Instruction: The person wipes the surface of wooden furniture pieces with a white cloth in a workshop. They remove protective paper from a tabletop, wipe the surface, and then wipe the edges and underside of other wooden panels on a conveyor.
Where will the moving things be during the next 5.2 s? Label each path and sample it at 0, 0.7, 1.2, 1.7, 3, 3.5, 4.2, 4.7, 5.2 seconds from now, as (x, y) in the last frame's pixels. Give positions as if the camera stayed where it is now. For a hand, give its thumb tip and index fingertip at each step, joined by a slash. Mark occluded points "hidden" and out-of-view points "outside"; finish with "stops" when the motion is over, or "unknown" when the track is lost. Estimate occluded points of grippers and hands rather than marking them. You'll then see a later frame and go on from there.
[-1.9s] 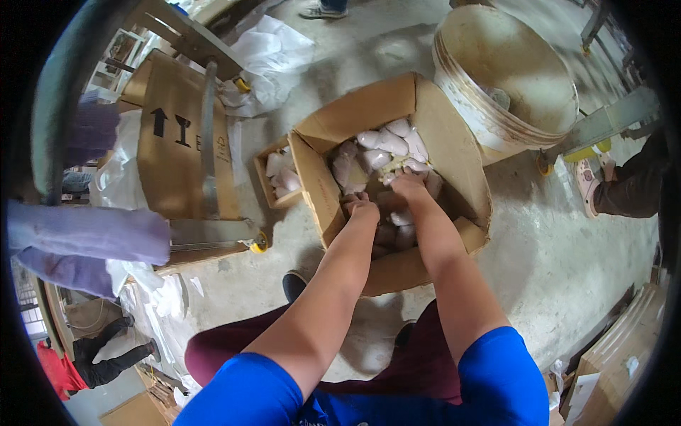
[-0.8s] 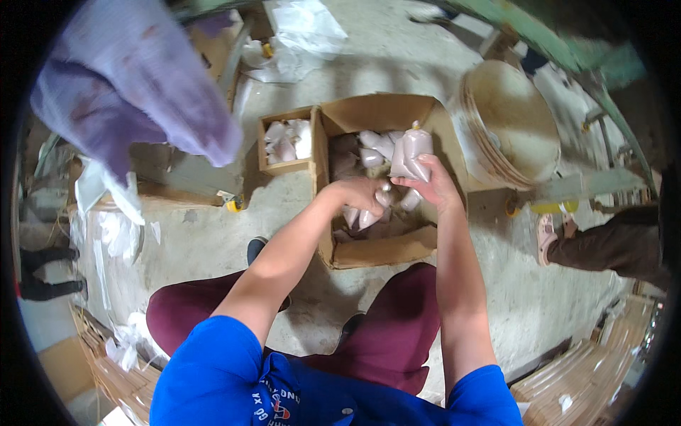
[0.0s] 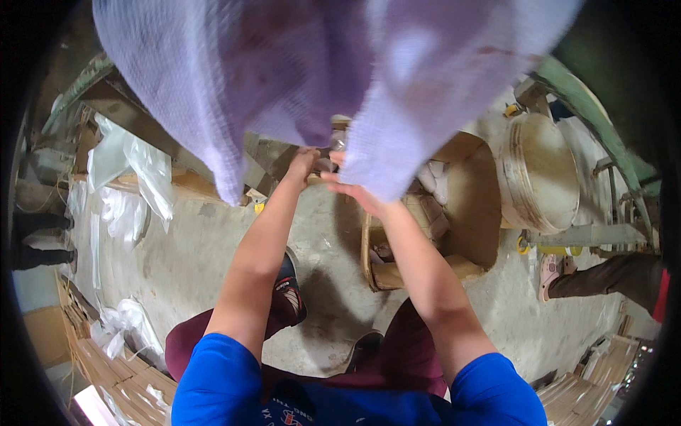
large open cardboard box: (438, 213) (438, 213) (445, 214) (449, 131) (443, 105) hidden hidden hidden hidden
small white plastic pouch: hidden (434, 204) (431, 205) (315, 120) (339, 138) (426, 210) (442, 375) hidden (649, 301)
left hand: (320, 149)/(319, 145) (400, 239)/(410, 218) (430, 219)/(425, 201) (328, 129)/(321, 120) (351, 125)/(344, 116) (446, 199)/(444, 204) outside/(496, 344) unknown
right hand: (344, 161)/(336, 156) (444, 310)/(441, 307) (429, 281)/(408, 272) (450, 170)/(426, 160) (456, 198)/(451, 193) (598, 262)/(622, 228) (566, 167)/(575, 146) (567, 204)/(579, 186) unknown

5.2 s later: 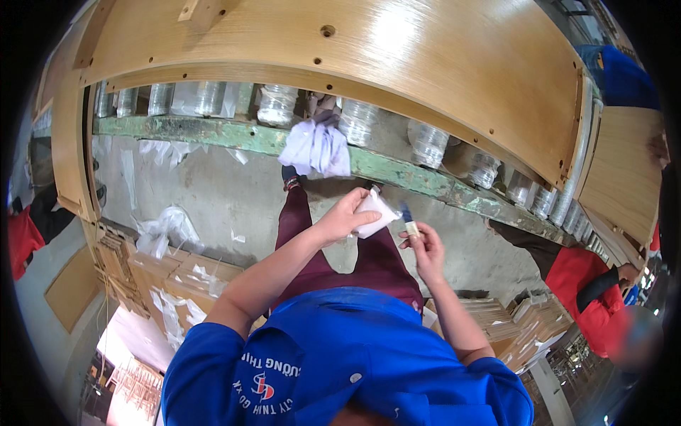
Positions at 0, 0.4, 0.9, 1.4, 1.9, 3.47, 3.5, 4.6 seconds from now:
small white plastic pouch: (375, 213) (390, 197) (388, 194) (385, 196) (385, 196) (381, 193) (381, 192) (374, 191)
small knife with pale handle: (410, 222) (436, 176) (402, 184) (394, 184) (392, 181) (414, 151) (415, 157) hidden
left hand: (378, 213)/(378, 200) (391, 186)/(389, 189) (377, 178)/(383, 185) (373, 179)/(380, 184) (372, 176)/(380, 182) (390, 180)/(385, 185) (388, 175)/(383, 182) (380, 172)/(375, 181)
right hand: (413, 237)/(415, 225) (441, 184)/(444, 183) (413, 194)/(403, 176) (411, 192)/(397, 179) (414, 195)/(401, 182) (416, 180)/(415, 168) (418, 179)/(416, 164) (423, 200)/(408, 187)

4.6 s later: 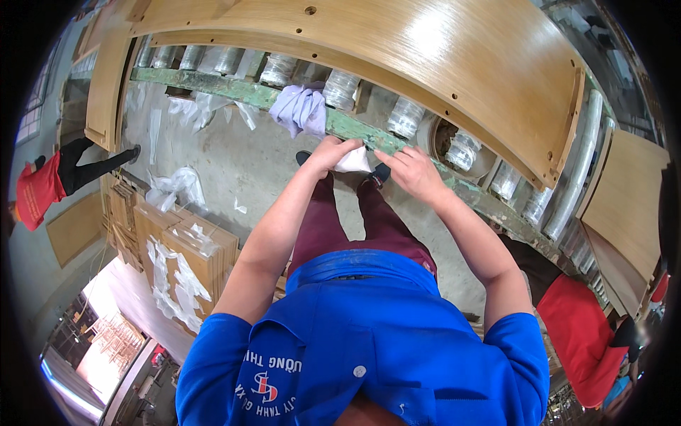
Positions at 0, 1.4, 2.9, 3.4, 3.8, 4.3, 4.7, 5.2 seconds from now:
small white plastic pouch: (353, 160) (352, 159) (358, 179) (525, 217) (588, 161) (586, 92) (582, 87) (571, 137)
left hand: (360, 141)/(357, 152) (361, 140)/(358, 150) (350, 193)/(367, 167) (476, 151)/(484, 139) (502, 96)/(513, 82) (498, 100)/(509, 85) unknown
right hand: (396, 171)/(378, 152) (394, 168)/(377, 151) (375, 181)/(351, 161) (536, 223)/(531, 205) (594, 168)/(590, 156) (587, 88)/(590, 94) (580, 84)/(585, 89) (568, 136)/(574, 138)

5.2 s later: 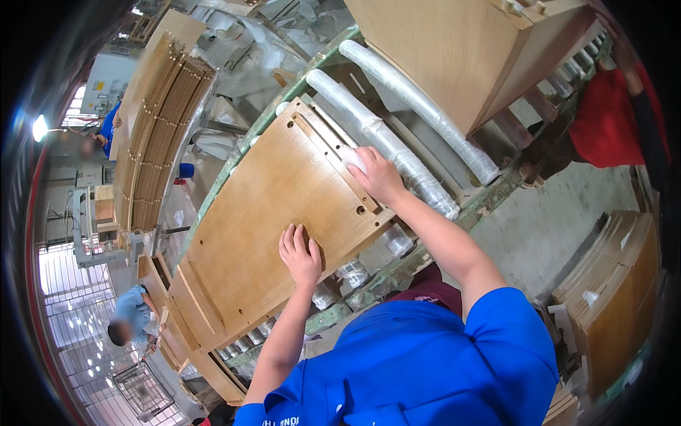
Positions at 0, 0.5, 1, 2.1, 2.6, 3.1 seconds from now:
small white plastic pouch: (353, 160) (396, 203) (328, 108) (324, 112) (350, 134) (359, 148)
right hand: (351, 168)/(357, 152) (396, 207)/(400, 186) (329, 99)/(327, 92) (316, 118)/(319, 102) (344, 140)/(344, 124) (353, 155)/(353, 137)

